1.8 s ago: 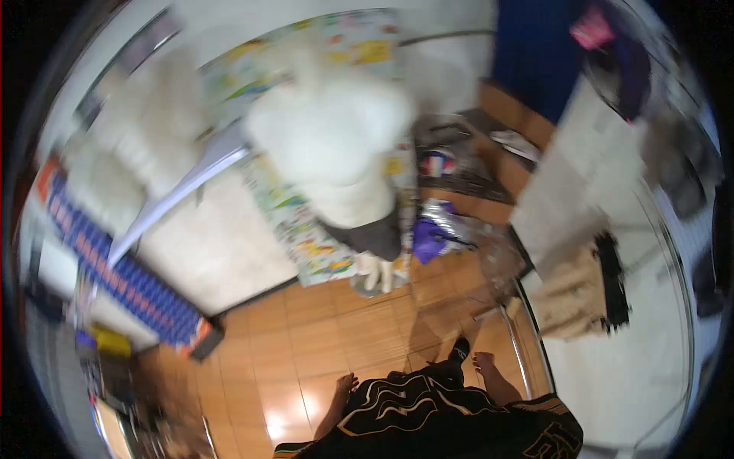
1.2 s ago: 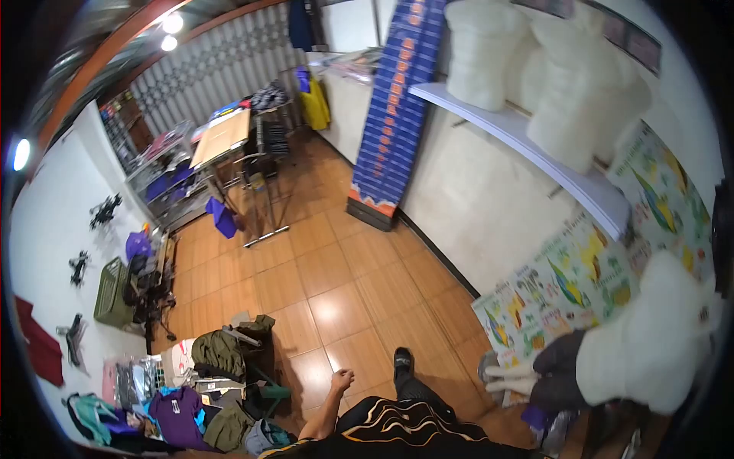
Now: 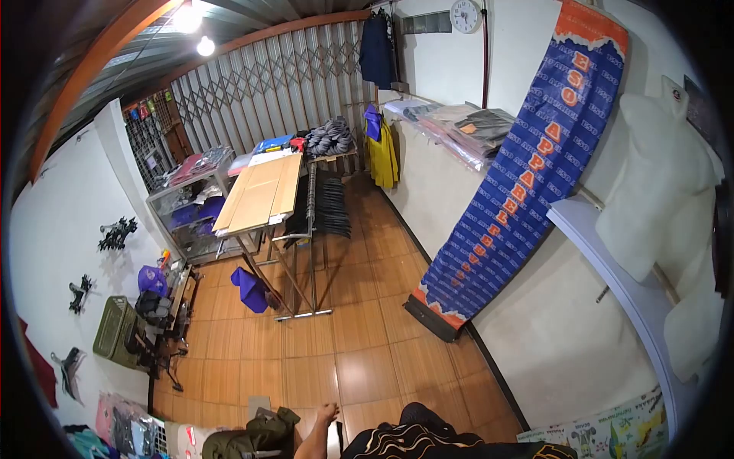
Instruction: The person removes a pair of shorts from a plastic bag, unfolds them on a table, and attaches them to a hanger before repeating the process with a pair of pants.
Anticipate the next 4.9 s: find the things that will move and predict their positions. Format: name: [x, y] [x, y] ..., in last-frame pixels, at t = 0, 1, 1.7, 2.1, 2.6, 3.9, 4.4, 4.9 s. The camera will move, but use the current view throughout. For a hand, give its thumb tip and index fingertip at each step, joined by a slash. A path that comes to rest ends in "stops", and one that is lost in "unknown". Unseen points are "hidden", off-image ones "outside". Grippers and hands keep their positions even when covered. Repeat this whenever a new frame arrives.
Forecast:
gray shorts: [420, 111] [420, 111] [420, 111] [420, 111] [415, 108] [309, 153] [275, 194] [260, 190]
clear zip plastic bag: [417, 112] [417, 112] [417, 112] [417, 112] [413, 109] [306, 155] [274, 200] [259, 194]
left hand: [336, 402]/[338, 404] [336, 269]/[338, 273] [393, 139]/[395, 145] [405, 114]/[406, 121] [397, 112]/[396, 115] [293, 170]/[293, 169] [267, 223]/[265, 223] [248, 213]/[248, 213]
right hand: [453, 429]/[451, 434] [397, 231]/[397, 232] [407, 169]/[407, 171] [405, 136]/[405, 137] [408, 124]/[405, 127] [319, 161]/[316, 159] [290, 203]/[288, 203] [274, 197]/[274, 195]

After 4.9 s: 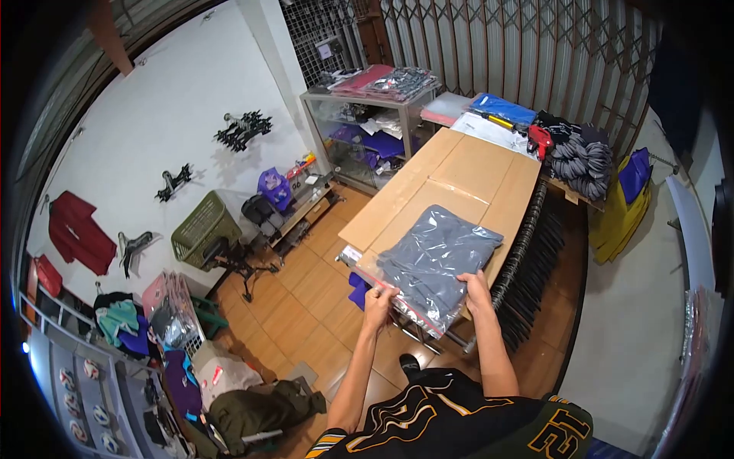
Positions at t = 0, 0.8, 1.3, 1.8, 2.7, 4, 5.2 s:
gray shorts: [439, 259] [430, 235] [430, 230] [440, 211] stops
clear zip plastic bag: [434, 267] [421, 237] [418, 231] [431, 210] stops
left hand: [395, 290]/[396, 289] [371, 261]/[375, 243] [371, 259]/[380, 246] [389, 241]/[396, 228] [423, 258]/[433, 249] [434, 258]/[440, 251] [440, 260]/[444, 259]
right hand: [460, 277]/[463, 263] [445, 276]/[467, 270] [434, 275]/[448, 263] [448, 246]/[459, 236] [443, 271]/[441, 271] stops

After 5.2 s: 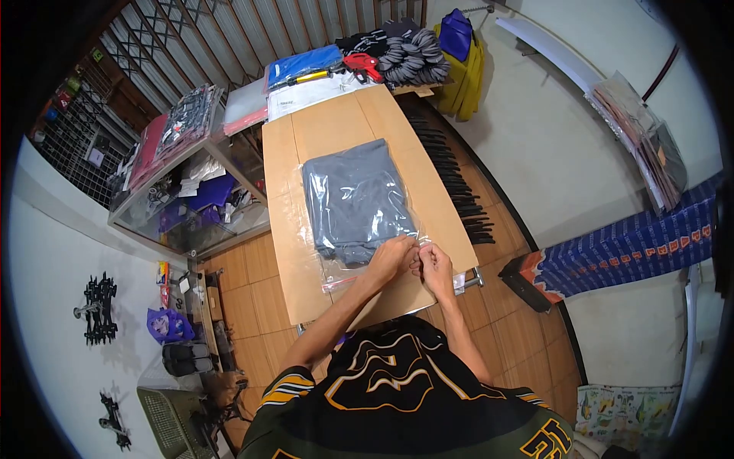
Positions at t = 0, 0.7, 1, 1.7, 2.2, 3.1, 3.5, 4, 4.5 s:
left hand: [414, 250]/[414, 246] [411, 242]/[407, 240] [401, 262]/[402, 249] [384, 273]/[383, 258] [369, 270]/[366, 254] [351, 280]/[350, 265] [311, 233]/[305, 219] [342, 264]/[339, 246] [349, 206]/[324, 178]
right hand: [422, 249]/[418, 255] [424, 255]/[425, 260] [413, 261]/[424, 256] [400, 268]/[423, 253] [395, 269]/[420, 255] [393, 274]/[412, 258] [394, 274]/[412, 256] [385, 275]/[391, 265] [358, 262]/[355, 240]

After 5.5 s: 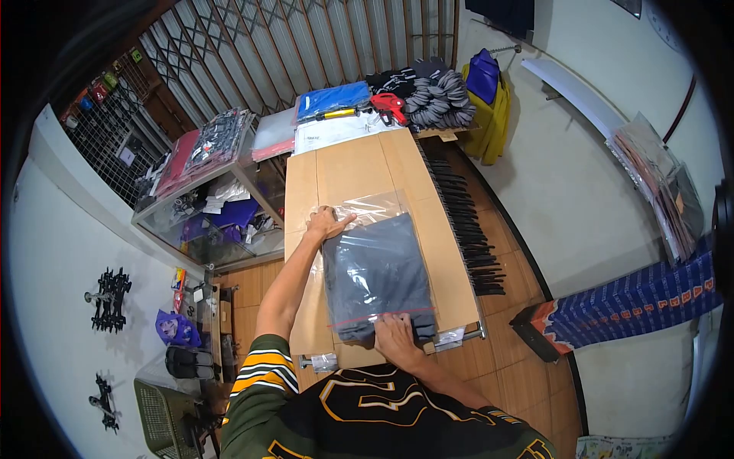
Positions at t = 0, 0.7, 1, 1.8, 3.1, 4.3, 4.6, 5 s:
clear zip plastic bag: [375, 258] [369, 260] [368, 252] [298, 151] [207, 307] [243, 157] [265, 134] [278, 121]
left hand: [355, 218]/[330, 211] [319, 204]/[318, 211] [315, 182]/[317, 187] [194, 126]/[199, 124] [143, 281]/[147, 283] [209, 125]/[212, 125] [233, 102]/[237, 103] [251, 90]/[252, 91]
right hand: [380, 331]/[378, 322] [369, 328]/[375, 306] [367, 330]/[378, 301] [361, 334]/[374, 304] [203, 266]/[204, 267] [237, 120]/[242, 118] [266, 93]/[270, 92] [282, 77]/[290, 70]

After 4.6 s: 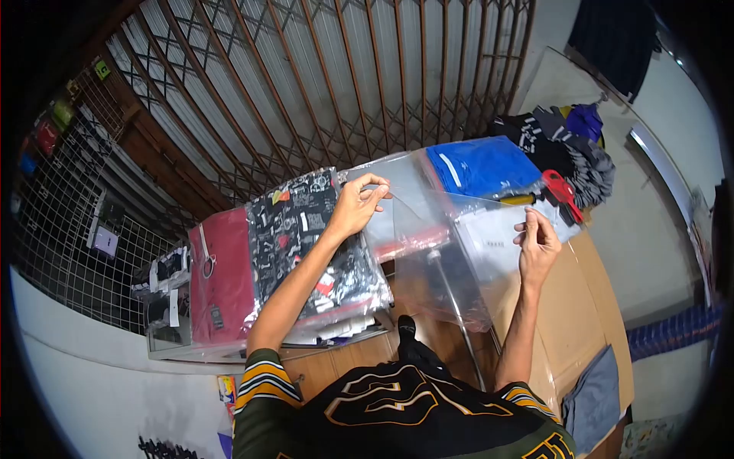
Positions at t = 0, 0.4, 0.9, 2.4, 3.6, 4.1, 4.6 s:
clear zip plastic bag: [447, 252] [409, 198] [388, 201] [392, 193] [399, 215] stops
left hand: [386, 187]/[387, 187] [356, 136]/[357, 138] [343, 149]/[344, 151] [421, 244]/[421, 219] outside/[442, 449] outside outside
right hand: [530, 214]/[526, 207] [460, 135]/[473, 124] [392, 231]/[395, 209] [421, 249]/[429, 231] [446, 447]/[454, 443] outside outside

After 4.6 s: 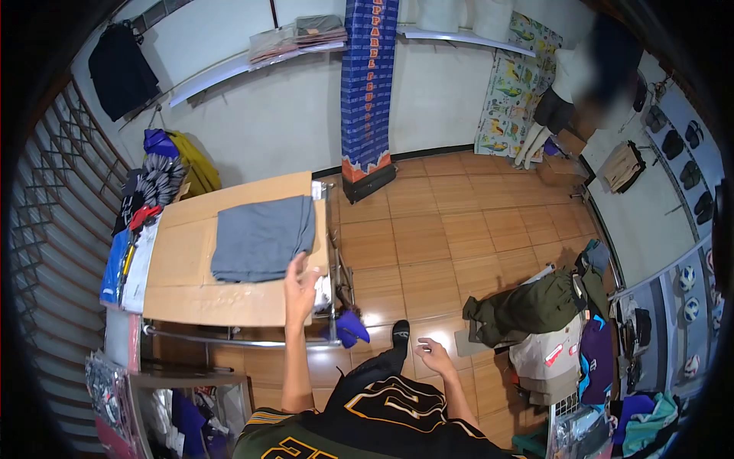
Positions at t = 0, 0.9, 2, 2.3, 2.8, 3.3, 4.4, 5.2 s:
gray shorts: [264, 239] [261, 247] [258, 251] [262, 254] [257, 256] [248, 252] [231, 247] [255, 247]
left hand: [316, 270]/[302, 255] [312, 214]/[293, 232] [309, 192]/[284, 216] [305, 206]/[281, 231] [255, 241]/[237, 260] [219, 253]/[203, 257] [261, 226]/[252, 220] [317, 244]/[312, 242]
right hand: [415, 348]/[420, 340] [394, 208]/[392, 206] [254, 198]/[243, 196] [238, 224]/[224, 224] [255, 217]/[243, 209] [275, 224]/[254, 213] [247, 171]/[248, 187] [281, 194]/[285, 196]

